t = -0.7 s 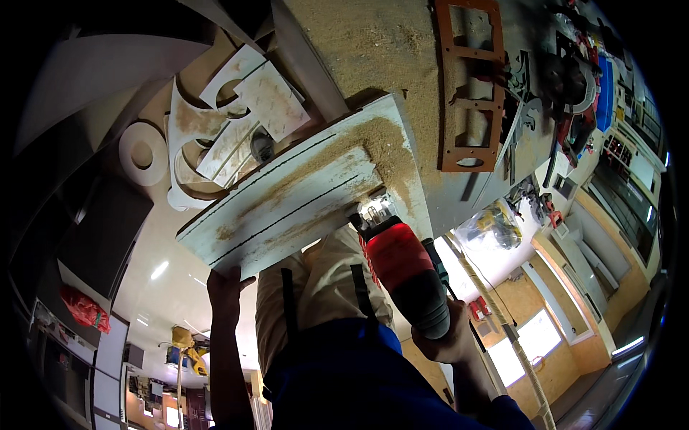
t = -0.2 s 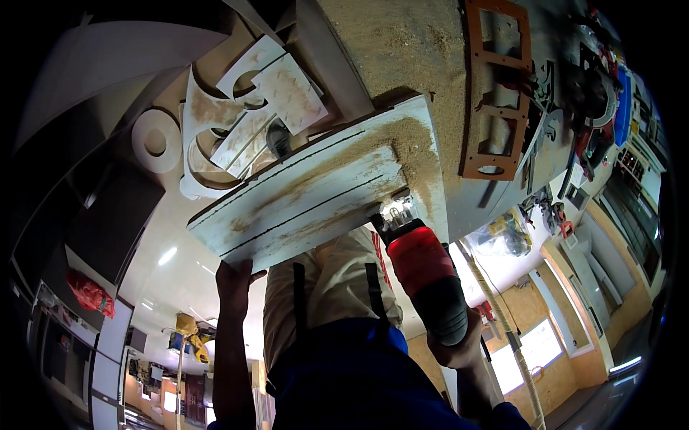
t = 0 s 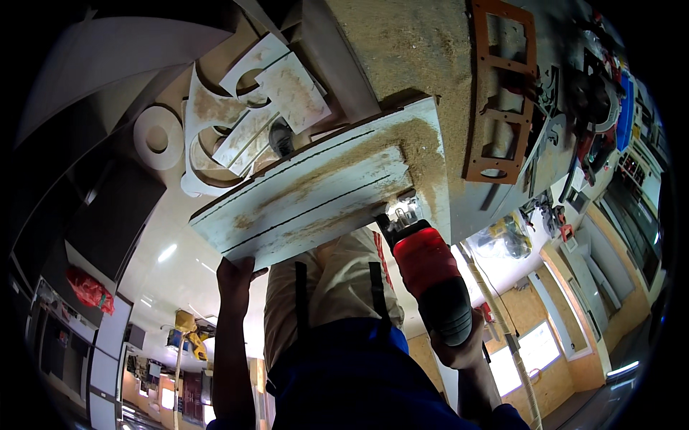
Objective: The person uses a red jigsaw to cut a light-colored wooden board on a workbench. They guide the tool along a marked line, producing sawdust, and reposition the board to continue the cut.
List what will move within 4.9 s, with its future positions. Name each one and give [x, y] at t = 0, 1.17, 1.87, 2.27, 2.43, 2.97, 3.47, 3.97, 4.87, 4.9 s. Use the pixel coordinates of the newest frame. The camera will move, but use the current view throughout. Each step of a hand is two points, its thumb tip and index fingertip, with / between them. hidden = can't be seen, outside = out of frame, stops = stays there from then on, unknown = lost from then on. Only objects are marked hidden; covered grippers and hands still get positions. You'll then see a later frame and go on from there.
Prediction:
right hand: [432, 338]/[447, 308] [432, 329]/[435, 316] [433, 331]/[438, 313] [431, 331]/[441, 314] [432, 330]/[440, 316] [435, 328]/[441, 324] [434, 329]/[436, 314] [435, 326]/[441, 323] [433, 332]/[435, 299] [433, 332]/[435, 299]

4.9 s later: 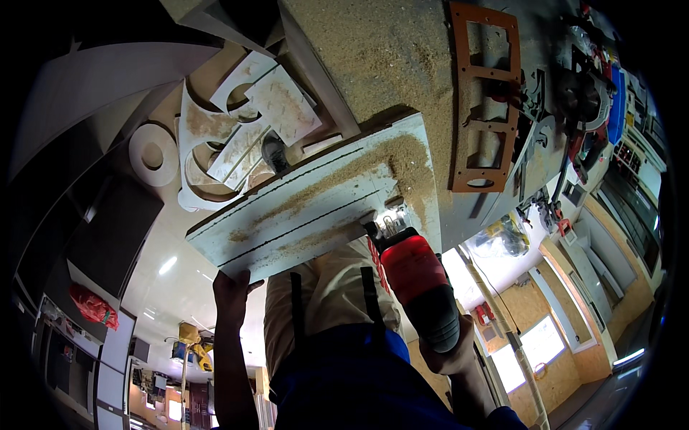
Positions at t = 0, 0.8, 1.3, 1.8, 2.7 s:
right hand: [424, 340]/[424, 309] [424, 339]/[427, 311] [423, 338]/[424, 311] [424, 333]/[435, 332] [424, 331]/[429, 322]

